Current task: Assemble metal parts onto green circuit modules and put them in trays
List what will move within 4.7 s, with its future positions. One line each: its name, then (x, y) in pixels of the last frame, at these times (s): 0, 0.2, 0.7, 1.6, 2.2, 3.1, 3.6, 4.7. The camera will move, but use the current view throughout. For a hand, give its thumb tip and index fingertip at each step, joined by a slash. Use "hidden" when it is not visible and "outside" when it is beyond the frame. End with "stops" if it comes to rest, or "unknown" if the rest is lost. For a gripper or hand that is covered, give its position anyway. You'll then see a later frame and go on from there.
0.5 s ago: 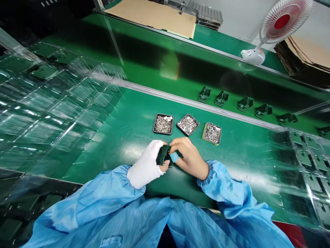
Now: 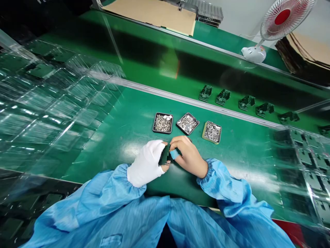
green circuit module: (165, 156) (162, 155) (165, 154) (166, 152) (167, 154) (167, 154) (162, 149) (164, 159)
left hand: (166, 159)/(167, 146) (164, 158)/(168, 144) (162, 150)/(166, 144) (166, 156)/(167, 141) (160, 145)/(160, 133) (168, 148)/(165, 154) (164, 153)/(166, 139) (161, 147)/(163, 150)
right hand: (174, 151)/(170, 152) (173, 150)/(170, 151) (172, 151)/(169, 152) (187, 130)/(183, 130) (192, 123)/(188, 123) (168, 155)/(169, 152) (172, 146)/(171, 148) (173, 151)/(167, 150)

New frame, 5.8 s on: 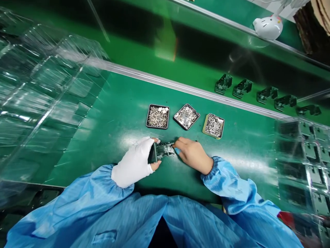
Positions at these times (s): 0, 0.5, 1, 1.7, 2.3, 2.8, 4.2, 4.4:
green circuit module: (162, 151) (163, 152) (164, 151) (164, 154) (165, 155) (165, 155) (164, 157) (165, 158)
left hand: (158, 158)/(159, 142) (159, 160)/(158, 144) (162, 163)/(161, 136) (155, 154)/(157, 135) (166, 141)/(165, 137) (156, 140)/(158, 135) (164, 148)/(168, 143) (164, 145)/(167, 142)
right hand: (180, 149)/(174, 149) (180, 153)/(175, 152) (167, 163)/(166, 161) (215, 123)/(213, 123) (165, 142)/(167, 128) (171, 141)/(168, 143) (169, 149)/(167, 150) (169, 148)/(168, 147)

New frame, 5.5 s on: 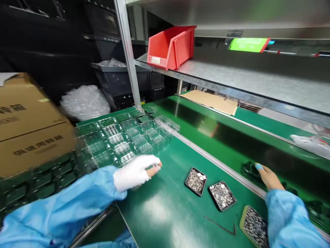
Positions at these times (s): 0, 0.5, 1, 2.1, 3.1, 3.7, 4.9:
green circuit module: (251, 170) (261, 180) stops
green circuit module: hidden hidden (170, 194) (194, 234) (197, 236) (191, 231) (195, 227)
right hand: (257, 162)/(256, 167) (263, 213)/(257, 200) (194, 226)/(199, 188) (204, 236)/(199, 211) (207, 226)/(206, 225) (201, 233)/(199, 234) (201, 228)/(199, 229)

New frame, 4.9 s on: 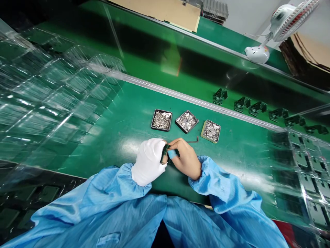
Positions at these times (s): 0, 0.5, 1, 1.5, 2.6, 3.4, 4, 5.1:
left hand: (163, 151)/(166, 144) (165, 152)/(165, 140) (159, 140)/(162, 139) (166, 154)/(161, 160) (168, 166)/(164, 160) (166, 157)/(167, 142) (161, 149)/(162, 151) (158, 158)/(161, 141)
right hand: (171, 151)/(169, 152) (193, 122)/(188, 122) (187, 120)/(184, 122) (166, 157)/(166, 157) (170, 162)/(169, 165) (175, 148)/(170, 146) (173, 153)/(167, 152) (180, 150)/(174, 150)

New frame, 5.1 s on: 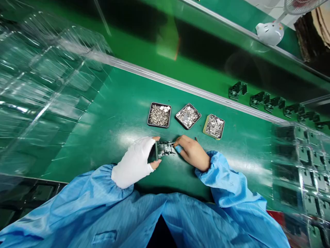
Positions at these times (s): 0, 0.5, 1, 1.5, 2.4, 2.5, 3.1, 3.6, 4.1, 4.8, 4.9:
left hand: (157, 157)/(159, 139) (157, 158)/(159, 139) (157, 158)/(159, 139) (157, 158)/(159, 139) (163, 158)/(166, 140) (163, 158)/(166, 140) (162, 146)/(162, 141) (166, 143)/(161, 148) (165, 144)/(169, 140) stops
right hand: (180, 148)/(174, 148) (183, 151)/(176, 151) (182, 155)/(175, 154) (181, 156)/(174, 155) (214, 124)/(210, 122) (221, 123)/(218, 121) (210, 124)/(205, 123) (172, 147)/(170, 148) (173, 146)/(170, 147) (176, 149)/(170, 147) (177, 151)/(170, 147)

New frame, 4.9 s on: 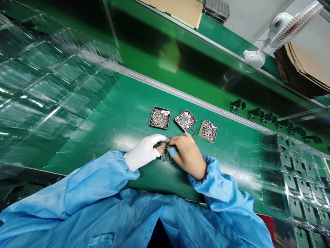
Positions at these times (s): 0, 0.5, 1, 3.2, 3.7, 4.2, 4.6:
green circuit module: (166, 152) (168, 152) (167, 151) (225, 100) stops
green circuit module: hidden hidden hidden hidden hidden (61, 45) (168, 146)
left hand: (164, 145)/(169, 142) (166, 143)/(166, 138) (166, 145)/(169, 137) (23, 79)/(34, 84) unknown

